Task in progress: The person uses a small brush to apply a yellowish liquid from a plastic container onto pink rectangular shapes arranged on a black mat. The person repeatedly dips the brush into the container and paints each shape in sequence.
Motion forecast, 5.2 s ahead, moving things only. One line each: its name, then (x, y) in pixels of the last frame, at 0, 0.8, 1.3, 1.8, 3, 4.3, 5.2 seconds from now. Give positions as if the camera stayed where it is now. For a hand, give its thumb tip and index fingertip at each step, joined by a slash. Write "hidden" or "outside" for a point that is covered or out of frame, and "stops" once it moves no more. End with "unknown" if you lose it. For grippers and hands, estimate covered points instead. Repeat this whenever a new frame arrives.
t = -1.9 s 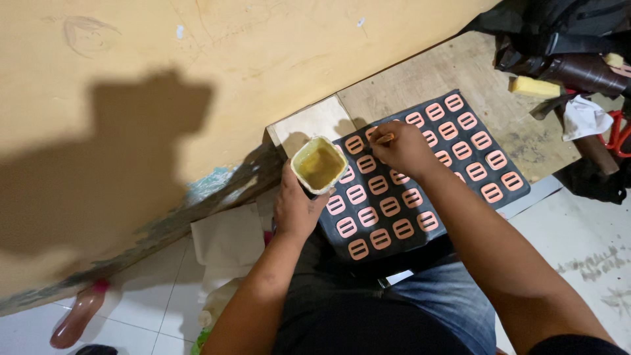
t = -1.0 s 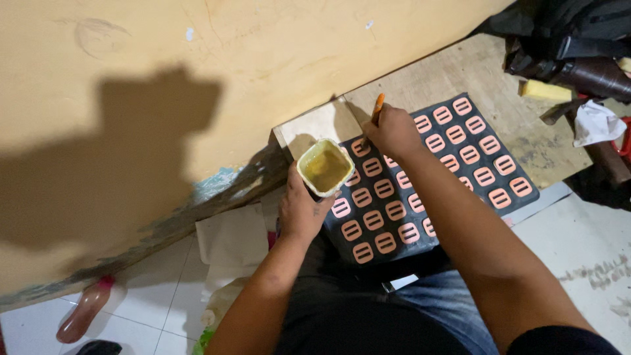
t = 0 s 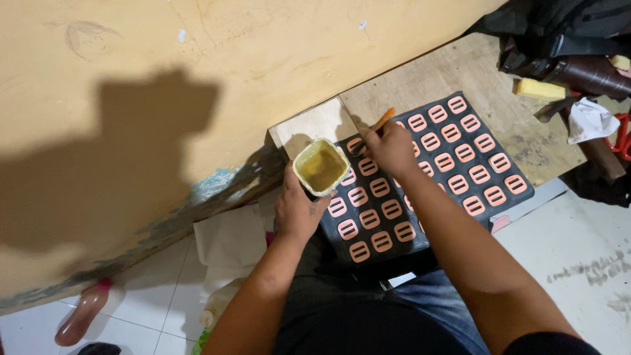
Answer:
square plastic container of yellowish liquid: (320, 168) (320, 167) (345, 189) (313, 173) (318, 172) stops
small orange-handled brush: (375, 129) (390, 115) (365, 189) (404, 158) (375, 136) (392, 154) (373, 150)
left hand: (334, 194)/(289, 159) (333, 191)/(289, 156) (353, 209)/(318, 172) (332, 192)/(295, 164) stops
right hand: (363, 130)/(371, 137) (378, 114)/(385, 115) (358, 195)/(354, 184) (393, 159)/(393, 159) (363, 142)/(372, 144) (377, 155)/(387, 154) (366, 159)/(371, 156)

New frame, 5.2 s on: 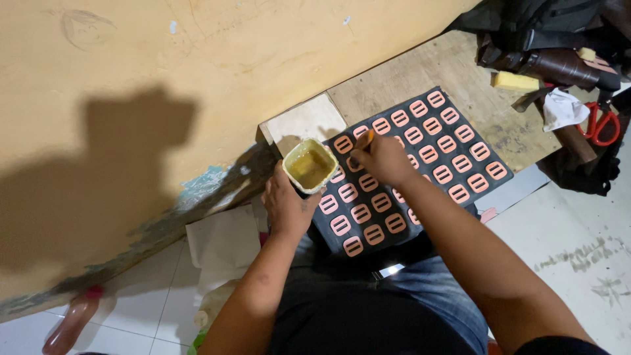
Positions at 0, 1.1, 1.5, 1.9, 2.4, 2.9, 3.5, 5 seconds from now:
square plastic container of yellowish liquid: (310, 167) (308, 166) (309, 168) (342, 185) (320, 176) stops
small orange-handled brush: (362, 144) (378, 139) (404, 156) (365, 192) (407, 170) (386, 160) (384, 136) (390, 177)
left hand: (323, 190)/(282, 160) (322, 189)/(280, 159) (320, 191)/(282, 158) (344, 207)/(315, 166) (336, 199)/(293, 166) (334, 200)/(296, 165) stops
right hand: (355, 153)/(360, 151) (368, 141)/(369, 143) (387, 159)/(386, 156) (353, 201)/(348, 184) (396, 171)/(396, 174) (374, 164)/(381, 162) (370, 146)/(384, 149) (376, 180)/(383, 177)

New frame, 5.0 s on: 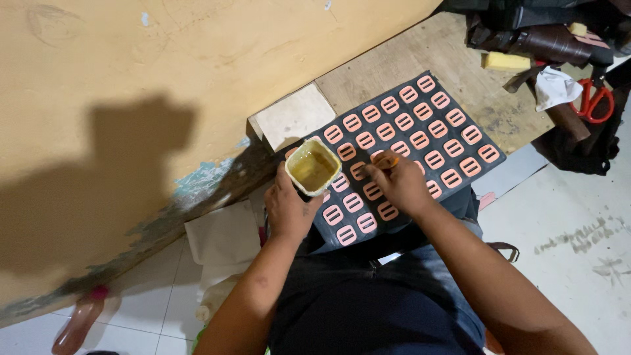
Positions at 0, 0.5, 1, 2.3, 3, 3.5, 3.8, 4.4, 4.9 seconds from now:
small orange-handled brush: (383, 165) (375, 143) (388, 149) (379, 164) (379, 127) (356, 162) (404, 174) (379, 160) (380, 153)
right hand: (368, 169)/(375, 165) (365, 152)/(372, 162) (379, 149)/(380, 157) (371, 171)/(368, 162) (364, 129)/(361, 139) (346, 171)/(344, 163) (394, 177)/(395, 180) (366, 170)/(378, 165) (369, 165)/(378, 162)

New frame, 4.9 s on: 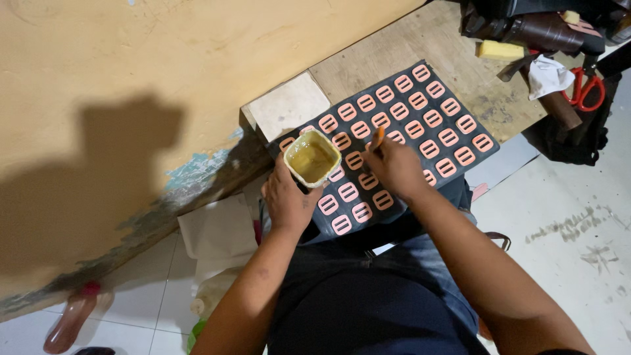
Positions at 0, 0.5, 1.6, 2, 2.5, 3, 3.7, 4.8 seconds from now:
small orange-handled brush: (375, 143) (385, 165) (391, 177) (401, 174) (391, 182) (392, 162) (399, 180) (429, 157)
right hand: (364, 155)/(373, 152) (375, 176)/(382, 172) (381, 179)/(384, 173) (386, 178)/(390, 178) (378, 185)/(384, 188) (381, 166)/(393, 164) (385, 182)/(390, 176) (415, 168)/(412, 158)

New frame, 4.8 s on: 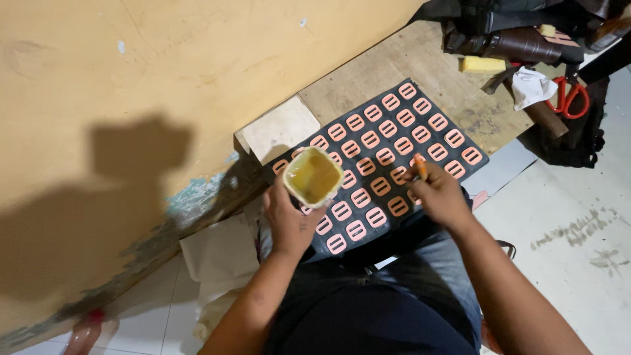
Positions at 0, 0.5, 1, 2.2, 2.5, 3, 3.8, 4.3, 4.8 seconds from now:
square plastic container of yellowish liquid: (314, 177) (392, 169) (505, 107) stops
small orange-handled brush: (421, 171) (429, 173) (533, 126) (405, 212) (429, 204) (417, 85) (437, 20) (427, 16) (436, 194)
black mat with pink shapes: (381, 168) (381, 168) (381, 168) (371, 169) (371, 173) (365, 179) (363, 137) (358, 142) (370, 147)
left hand: (326, 205)/(288, 169) (390, 212)/(346, 141) (358, 188)/(317, 145) (302, 199)/(276, 176) (285, 184)/(264, 172) (277, 187)/(276, 183) (255, 143)/(261, 140) (263, 145)/(249, 144) (292, 176)/(276, 166)
right hand: (408, 182)/(404, 172) (415, 177)/(406, 175) (521, 114)/(513, 117) (377, 223)/(385, 222) (413, 215)/(417, 225) (419, 94)/(419, 84) (432, 41)/(437, 39) (415, 28)/(417, 23) (447, 169)/(418, 183)

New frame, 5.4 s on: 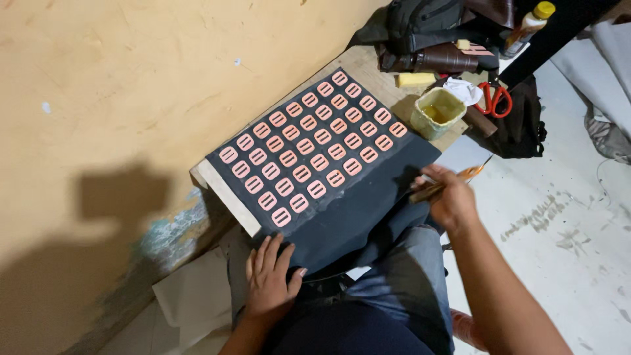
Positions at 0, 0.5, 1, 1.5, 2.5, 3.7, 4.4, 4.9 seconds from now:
square plastic container of yellowish liquid: (438, 112) (439, 110) (322, 201) (284, 229) (245, 199) stops
small orange-handled brush: (449, 181) (451, 113) (358, 188) (360, 200) (363, 171) (323, 155) (345, 166) (318, 152)
left hand: (301, 271)/(290, 247) (290, 268)/(271, 245) (319, 256)/(278, 205) (295, 250)/(259, 208) (274, 212)/(232, 192) stops
right hand: (439, 171)/(432, 166) (424, 126)/(472, 88) (348, 223)/(345, 169) (340, 202)/(334, 190) (354, 171)/(350, 174) (313, 164)/(327, 163) (338, 173)/(347, 171) (312, 165)/(320, 163)

